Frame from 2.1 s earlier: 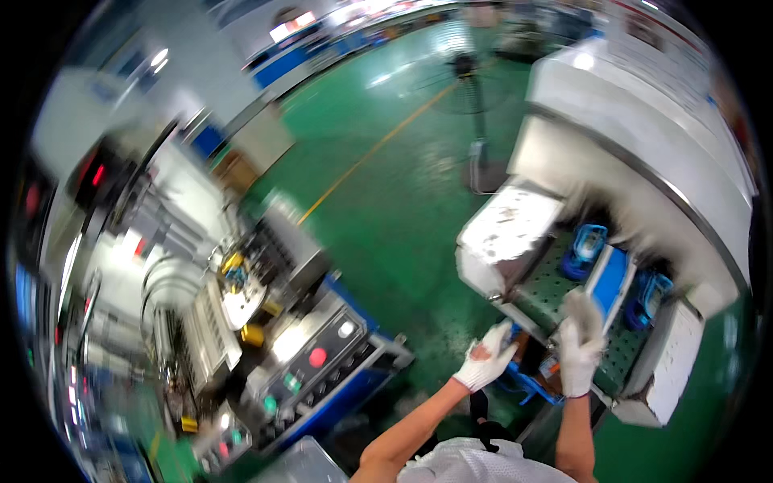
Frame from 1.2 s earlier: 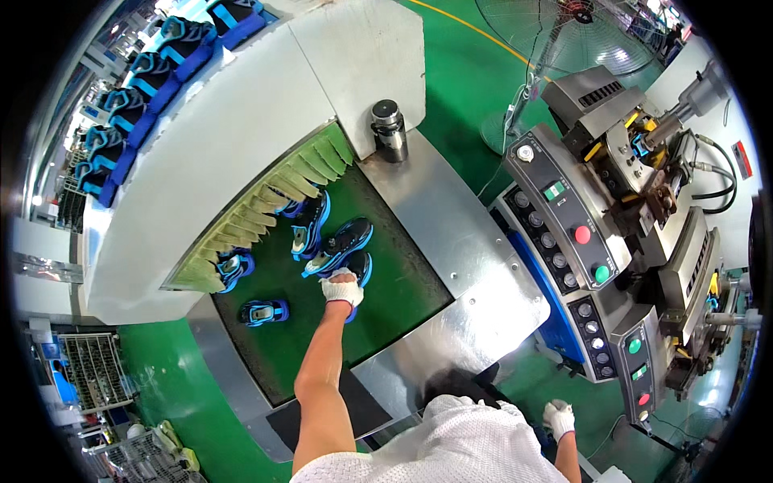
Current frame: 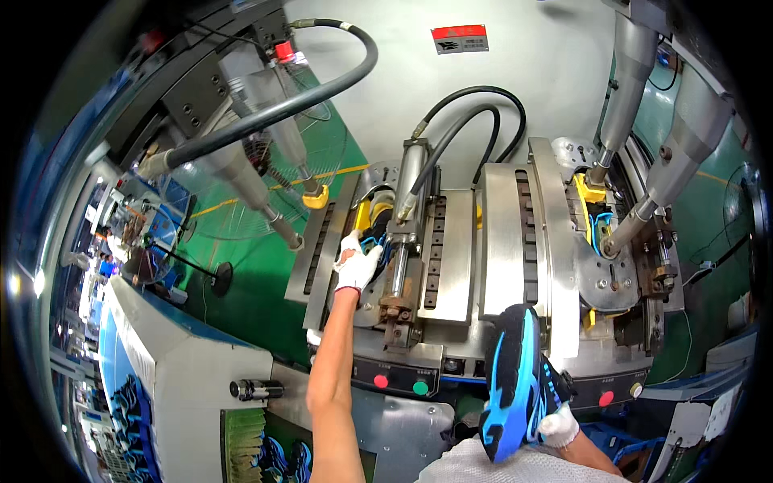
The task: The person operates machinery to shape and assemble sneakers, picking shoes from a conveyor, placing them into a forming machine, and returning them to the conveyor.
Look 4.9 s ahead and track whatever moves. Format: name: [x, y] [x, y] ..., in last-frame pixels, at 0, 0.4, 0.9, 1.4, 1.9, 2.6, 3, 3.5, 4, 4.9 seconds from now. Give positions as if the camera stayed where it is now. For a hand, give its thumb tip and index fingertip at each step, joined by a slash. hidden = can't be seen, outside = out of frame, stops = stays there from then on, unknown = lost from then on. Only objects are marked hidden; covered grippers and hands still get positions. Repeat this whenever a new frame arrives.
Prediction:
black and blue sneaker: [519, 380] [508, 371] [353, 256] [405, 219] [359, 233] stops
black and blue sneaker: [378, 235] [360, 239] [337, 424] [375, 476] stops
black and blue sneaker: outside outside outside outside outside outside outside [553, 442] [628, 396] [638, 395]
black and blue sneaker: [600, 227] [600, 227] [600, 227] [600, 227] [600, 227] [600, 227] [600, 227] [600, 227] [600, 227] [585, 260]
left hand: [375, 251]/[354, 234] [362, 238]/[337, 224] [346, 436]/[324, 425] outside [402, 478]/[383, 480] outside outside [491, 413]/[485, 384] [579, 318]/[567, 279] [573, 263]/[554, 248]
right hand: [534, 425]/[515, 375] [524, 410]/[523, 370] [355, 247]/[356, 241] [373, 240]/[379, 237] [400, 362]/[390, 323] [432, 458]/[435, 425] outside/[354, 482] [552, 459]/[549, 437] [621, 423]/[620, 398] [617, 422]/[618, 401]

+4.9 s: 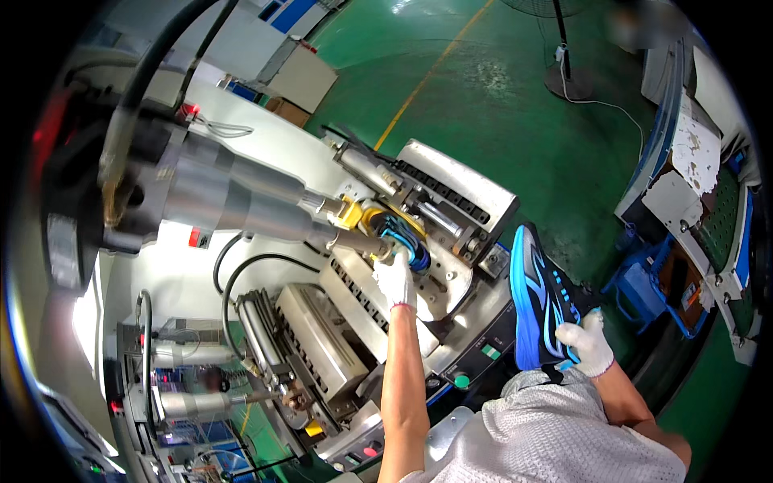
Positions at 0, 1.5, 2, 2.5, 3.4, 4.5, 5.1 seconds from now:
black and blue sneaker: outside outside outside [476, 475] [672, 293] hidden hidden
black and blue sneaker: [546, 299] [369, 265] [351, 404] stops
black and blue sneaker: [400, 239] [476, 457] [469, 463] [461, 462] [734, 336] hidden [668, 396]
left hand: [398, 249]/[382, 251] [489, 452]/[490, 467] [491, 466]/[477, 474] [497, 472]/[488, 480] [664, 339]/[645, 297] outside outside
right hand: [559, 334]/[550, 305] [385, 244]/[397, 225] [479, 388]/[444, 375] [487, 454]/[487, 440] [711, 344]/[716, 335] [572, 343]/[570, 334] [517, 419]/[517, 400]

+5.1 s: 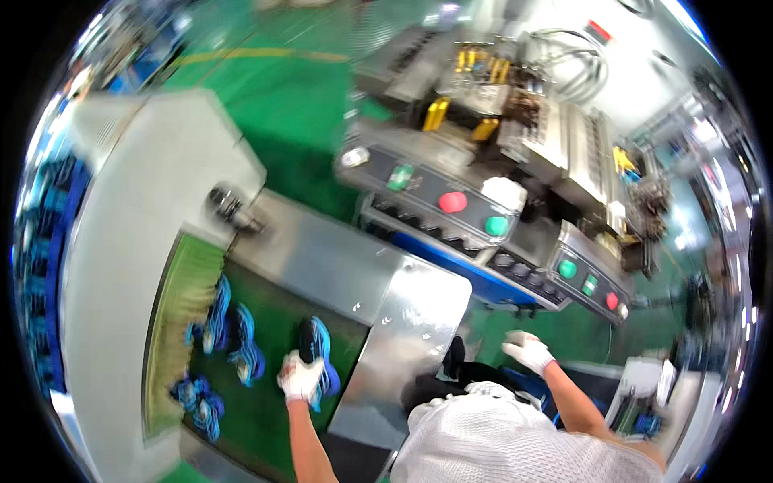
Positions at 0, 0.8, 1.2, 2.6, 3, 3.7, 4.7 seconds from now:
black and blue sneaker: [474, 66] [474, 66] [450, 102] [371, 407] [347, 381] stops
black and blue sneaker: [316, 359] [563, 241] [586, 230] [437, 116] [486, 83] stops
black and blue sneaker: [209, 414] [209, 414] [209, 414] [209, 414] [209, 414] [187, 391] [604, 342]
left hand: [324, 361]/[302, 354] [474, 184]/[478, 156] [468, 109]/[470, 88] [382, 398]/[354, 404] [378, 381]/[350, 387] [193, 389]/[183, 394] [563, 276]/[585, 248]
right hand: [507, 349]/[510, 340] [577, 276]/[553, 241] [603, 257]/[577, 234] [454, 105]/[455, 106] [471, 154]/[474, 119] [524, 287]/[537, 256] [553, 334]/[538, 319]

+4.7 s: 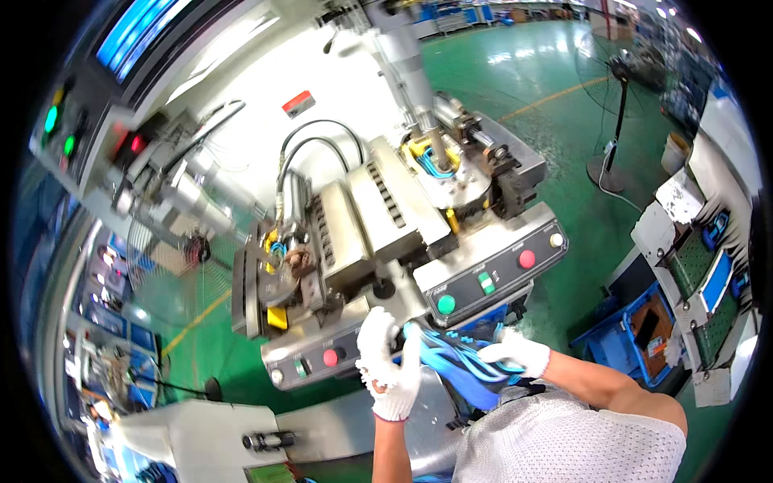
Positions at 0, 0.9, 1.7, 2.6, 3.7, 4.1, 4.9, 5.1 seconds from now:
black and blue sneaker: outside outside outside outside outside [439, 378] [695, 249] [710, 238]
black and blue sneaker: [432, 161] [432, 161] [435, 180] [416, 444] [418, 443] [473, 375] [723, 311] [730, 297]
black and blue sneaker: [465, 366] [570, 184] [540, 179] [436, 185] [413, 167] stops
left hand: [408, 341]/[385, 317] [426, 198]/[407, 197] [421, 201]/[416, 201] [437, 441]/[430, 463] [432, 479]/outside [457, 397]/[442, 384] [693, 264]/[686, 232] [707, 255]/[700, 224]
right hand: [480, 357]/[468, 352] [561, 258]/[546, 244] [558, 251]/[553, 237] [430, 183]/[434, 175] [425, 436]/[420, 418] [488, 375]/[488, 354] [712, 316]/[726, 322] [730, 287]/[742, 296]

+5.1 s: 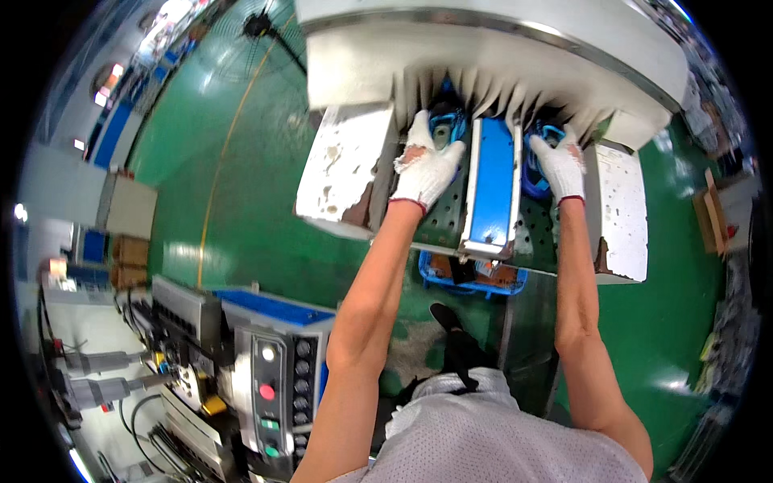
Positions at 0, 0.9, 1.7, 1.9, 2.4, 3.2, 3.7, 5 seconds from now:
black and blue sneaker: [198, 451] [198, 451] [198, 451] [198, 451] [198, 451] outside outside [429, 466]
black and blue sneaker: outside outside [366, 475] [330, 478] [258, 443] [222, 475] [223, 444] [207, 477]
left hand: [456, 150]/[419, 119] outside outside outside [227, 482]/[217, 481] outside outside outside
right hand: [535, 141]/[568, 127] [371, 380]/[359, 363] outside outside [238, 469]/[233, 457] [224, 478]/[225, 472] [218, 443]/[218, 439] [337, 442]/[311, 428]

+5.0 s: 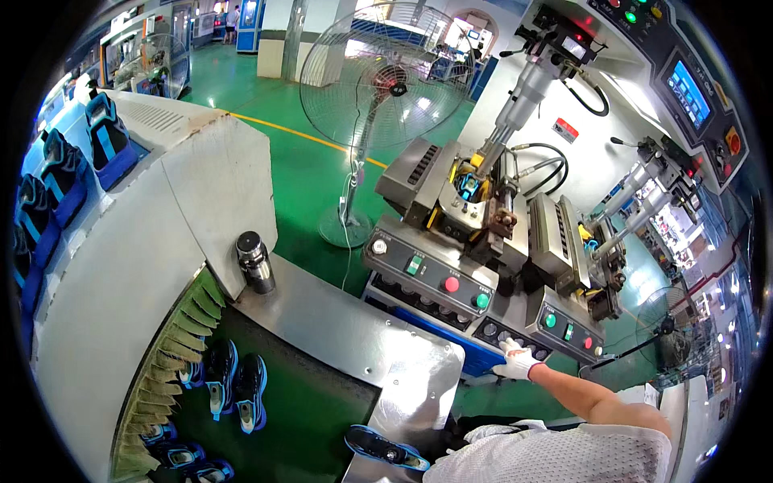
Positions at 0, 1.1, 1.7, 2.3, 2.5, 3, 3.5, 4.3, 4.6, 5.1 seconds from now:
black and blue sneaker: [591, 245] [591, 245] [591, 245] [564, 257] [587, 257] [471, 367] [421, 415] hidden hidden hidden
black and blue sneaker: [210, 472] [486, 363] [575, 351] [561, 376] [593, 329] [553, 261] [562, 259] stops
left hand: [198, 475]/[186, 477] [548, 310]/[553, 279] [573, 265]/[562, 249] [556, 257]/[551, 251] [571, 263]/[563, 260] [448, 393]/[419, 386] [370, 438]/[377, 418] [638, 142]/[644, 130] [635, 129]/[641, 125] [643, 140]/[646, 134]
right hand: [493, 370]/[502, 344] [555, 358]/[536, 351] [607, 356]/[599, 351] [585, 381]/[583, 388] [603, 336]/[600, 337] [547, 261]/[553, 263] [588, 234]/[593, 232] [608, 186]/[604, 187] stops

